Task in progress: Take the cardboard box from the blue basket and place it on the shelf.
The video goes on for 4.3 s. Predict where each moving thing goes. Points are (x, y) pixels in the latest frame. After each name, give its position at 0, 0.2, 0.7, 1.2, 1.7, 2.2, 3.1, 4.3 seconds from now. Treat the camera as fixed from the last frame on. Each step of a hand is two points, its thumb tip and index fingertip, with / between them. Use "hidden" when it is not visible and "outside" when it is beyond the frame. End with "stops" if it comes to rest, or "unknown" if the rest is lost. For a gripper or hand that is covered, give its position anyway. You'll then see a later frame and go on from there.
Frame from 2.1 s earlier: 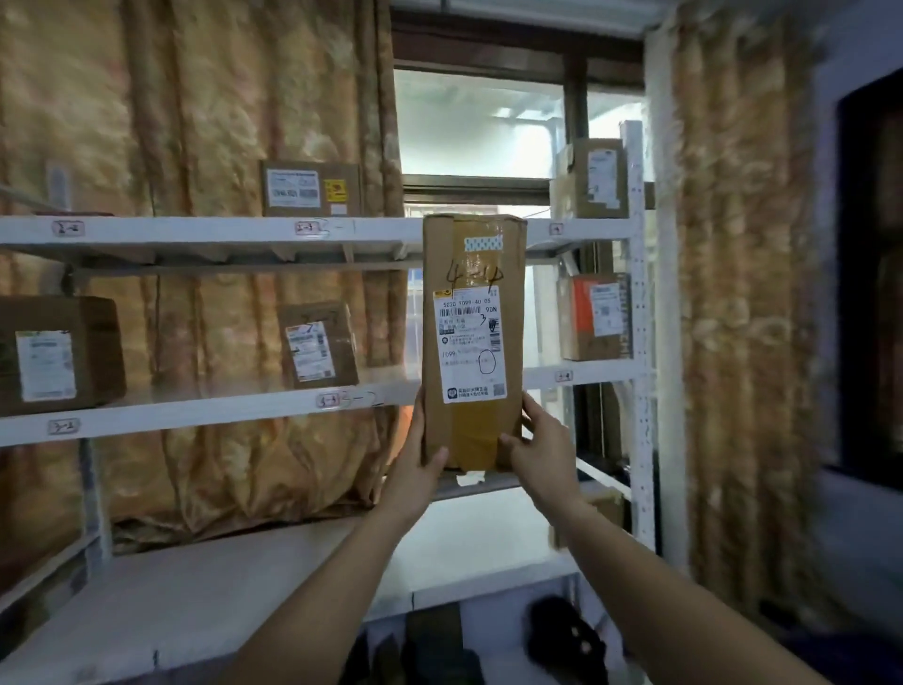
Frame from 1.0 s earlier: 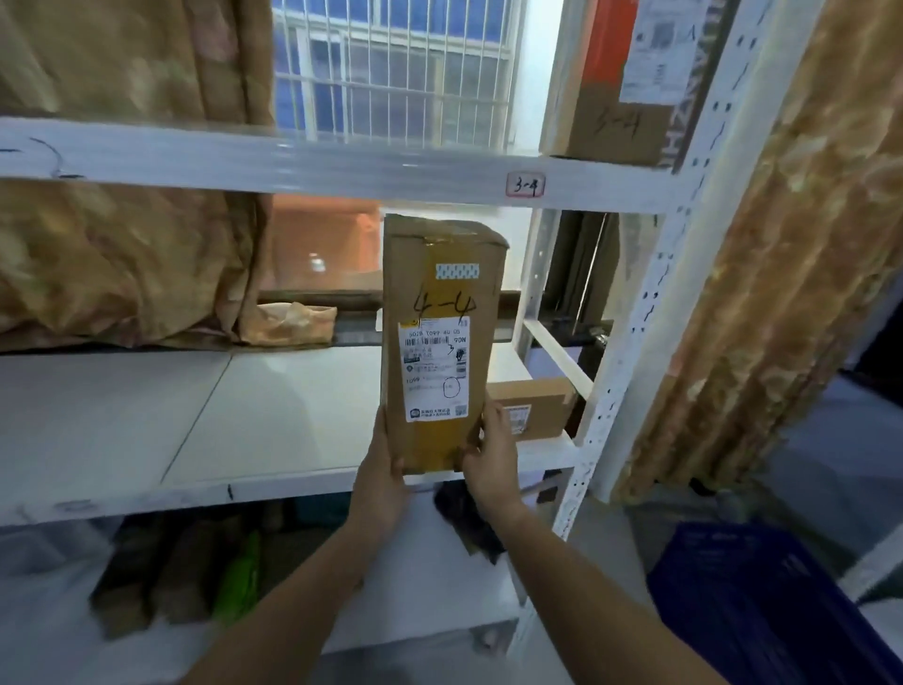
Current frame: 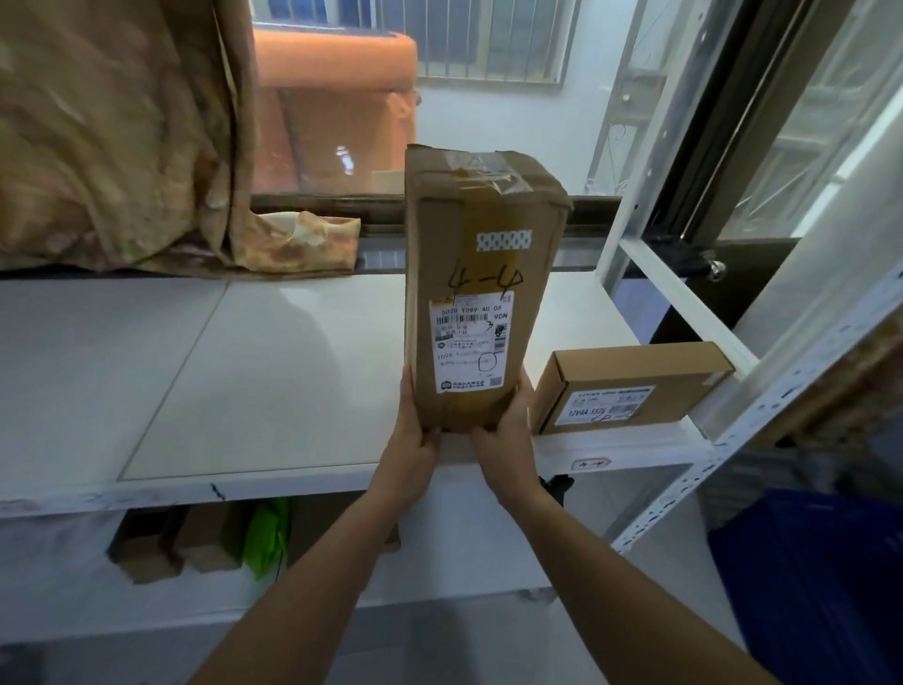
left hand: (441, 419)/(413, 359) (436, 433)/(399, 381) (398, 434)/(367, 364) unknown
right hand: (470, 424)/(505, 359) (473, 426)/(499, 380) (479, 447)/(483, 391) unknown

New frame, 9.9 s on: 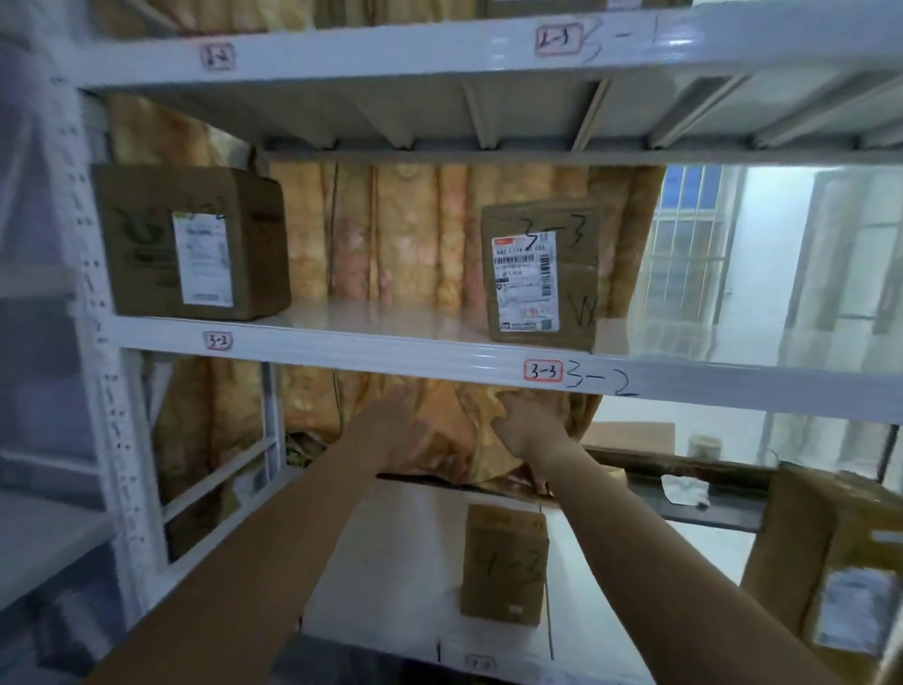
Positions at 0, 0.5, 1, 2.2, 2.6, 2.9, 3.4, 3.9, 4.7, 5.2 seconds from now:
left hand: (430, 418)/(418, 389) outside unknown
right hand: (497, 415)/(496, 403) (14, 558)/(33, 529) outside unknown

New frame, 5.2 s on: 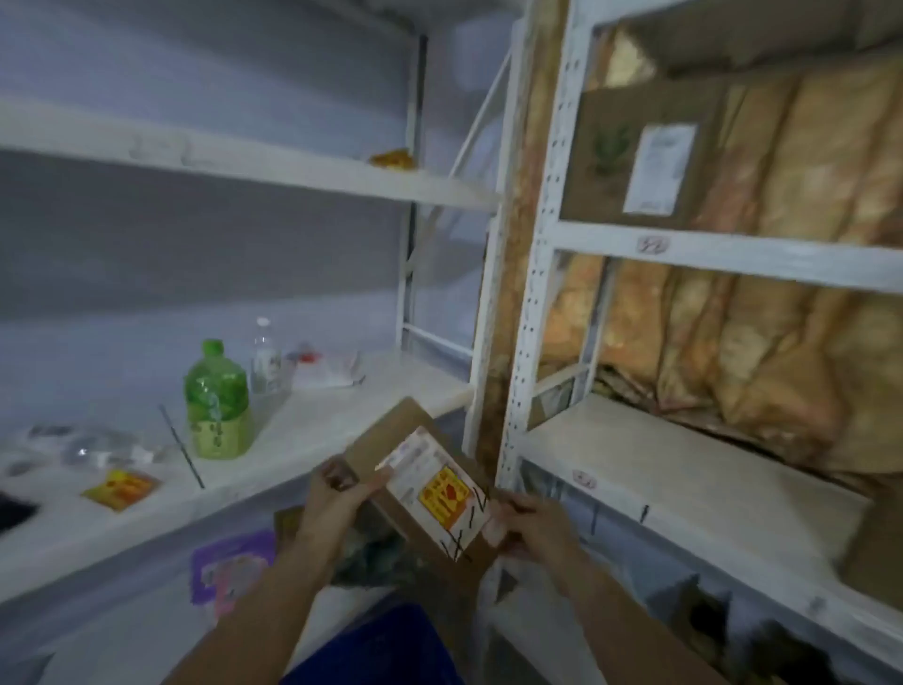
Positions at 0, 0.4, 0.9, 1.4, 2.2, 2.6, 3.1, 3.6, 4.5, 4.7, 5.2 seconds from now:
cardboard box with yellow fragile sticker: (427, 494) (811, 177) hidden hidden outside outside outside outside outside stops
left hand: (397, 477)/(362, 459) (816, 238)/(720, 161) unknown
right hand: (495, 520)/(486, 509) outside/(902, 278) unknown

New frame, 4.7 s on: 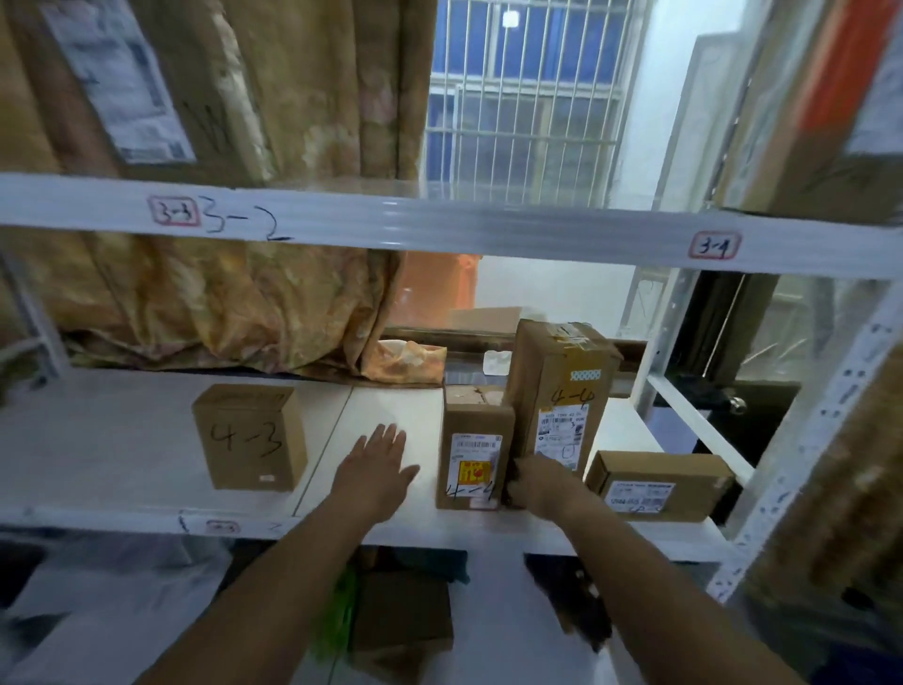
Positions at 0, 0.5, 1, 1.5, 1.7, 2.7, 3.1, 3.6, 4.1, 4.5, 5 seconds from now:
left hand: (415, 459)/(401, 421) outside unknown
right hand: (507, 486)/(511, 484) (242, 364)/(281, 319) unknown

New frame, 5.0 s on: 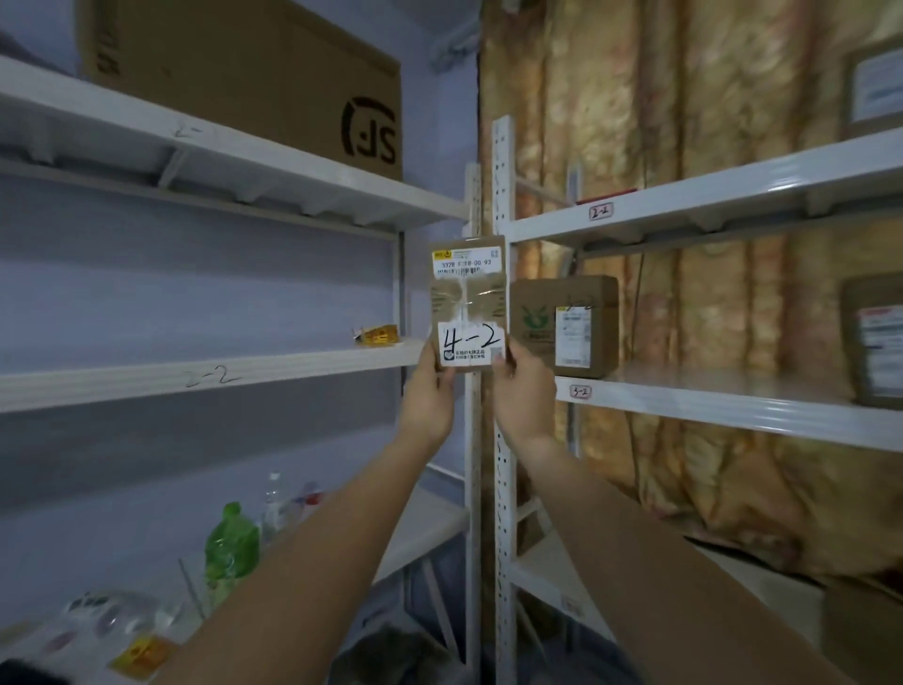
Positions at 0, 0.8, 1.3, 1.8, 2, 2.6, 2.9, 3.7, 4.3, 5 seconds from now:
small taped cardboard box marked 4-2: (470, 304) (593, 494) (574, 528) (565, 549) (548, 544) (532, 538) (532, 538) (532, 538) hidden hidden
left hand: (450, 363)/(446, 329) (580, 529)/(577, 512) (559, 553)/(562, 541) (550, 574)/(538, 555) (537, 571)/(523, 554) (524, 574)/(516, 558) (513, 573)/(506, 552) (553, 351)/(530, 320) (309, 541)/(289, 528) outside
right hand: (499, 351)/(490, 337) (611, 534)/(613, 511) (577, 573)/(584, 554) (548, 592)/(573, 570) (530, 586)/(559, 562) (527, 585)/(546, 564) (565, 578)/(572, 551) (611, 382)/(607, 363) (397, 520)/(406, 483) outside

